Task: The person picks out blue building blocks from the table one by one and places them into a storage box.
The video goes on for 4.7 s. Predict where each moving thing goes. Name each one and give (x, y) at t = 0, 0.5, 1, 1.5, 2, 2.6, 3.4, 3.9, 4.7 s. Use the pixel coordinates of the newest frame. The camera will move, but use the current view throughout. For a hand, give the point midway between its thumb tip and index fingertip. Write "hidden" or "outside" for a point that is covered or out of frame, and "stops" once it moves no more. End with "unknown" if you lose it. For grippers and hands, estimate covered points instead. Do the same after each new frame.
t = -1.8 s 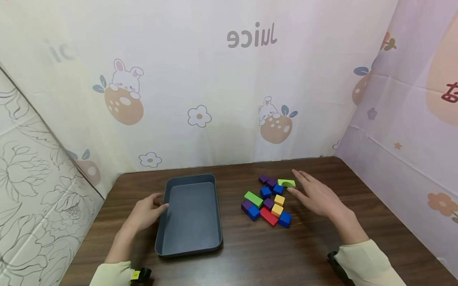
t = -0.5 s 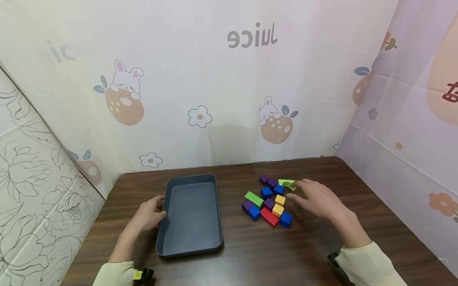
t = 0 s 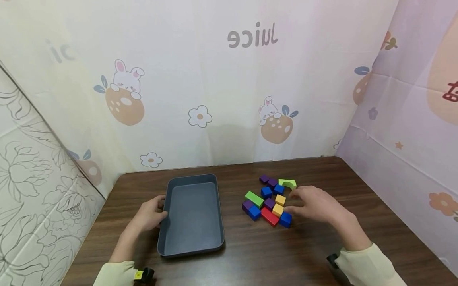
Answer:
blue cube block: (286, 219) (285, 218) (285, 217) (293, 219) (293, 219) (293, 218) (293, 213) (282, 206) (263, 198)
right hand: (294, 208) (291, 221) (291, 223) (299, 223) (300, 224) (301, 224) (299, 218) (289, 213) (269, 204)

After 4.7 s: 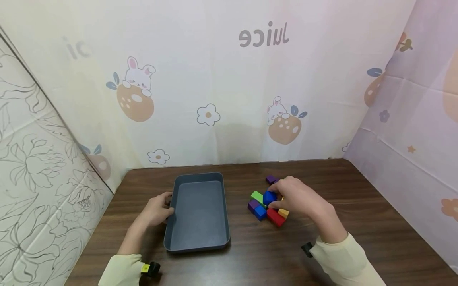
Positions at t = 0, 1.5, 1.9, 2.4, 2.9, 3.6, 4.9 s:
blue cube block: (270, 198) (227, 199) (216, 202) (203, 205) (194, 209) (191, 217) (193, 226)
right hand: (276, 204) (232, 204) (222, 206) (208, 210) (199, 214) (197, 222) (200, 231)

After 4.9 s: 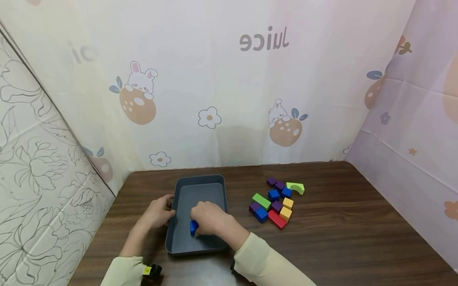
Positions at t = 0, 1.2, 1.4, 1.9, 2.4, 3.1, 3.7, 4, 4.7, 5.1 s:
right hand: (201, 233) (201, 234) (201, 233) (208, 225) (225, 221) (250, 208) (269, 212) (271, 217) (273, 220) (272, 221)

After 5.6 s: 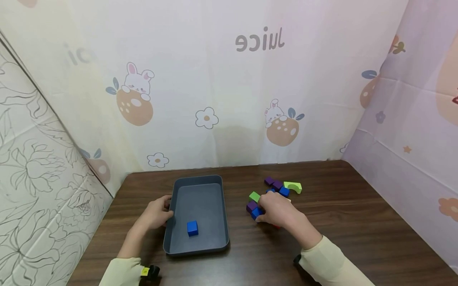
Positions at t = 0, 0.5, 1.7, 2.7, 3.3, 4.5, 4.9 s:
blue cube block: (257, 214) (254, 219) (251, 228) (251, 229) (248, 215) (219, 206) (212, 207)
right hand: (268, 221) (265, 225) (259, 234) (259, 234) (255, 221) (224, 212) (216, 212)

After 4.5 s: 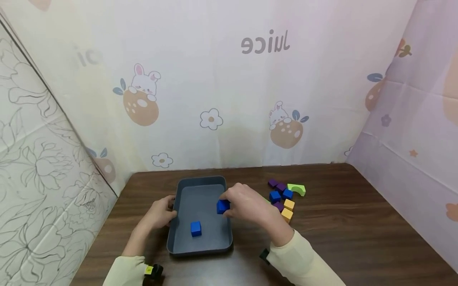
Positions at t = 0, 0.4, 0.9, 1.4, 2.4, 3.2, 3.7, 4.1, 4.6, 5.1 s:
blue cube block: (223, 207) (216, 208) (211, 211) (208, 215) (205, 224) (203, 227) stops
right hand: (228, 213) (220, 213) (215, 216) (213, 221) (211, 229) (208, 233) (208, 234) (209, 228) (212, 221) (225, 216)

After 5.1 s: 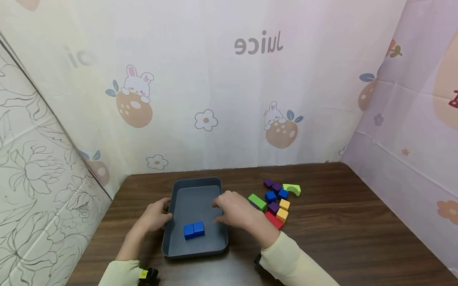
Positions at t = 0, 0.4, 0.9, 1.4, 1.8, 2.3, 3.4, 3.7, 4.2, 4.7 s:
right hand: (220, 217) (230, 215) (245, 209) (260, 207) (268, 207) (272, 200) (274, 197) (273, 197) (272, 200) (269, 205)

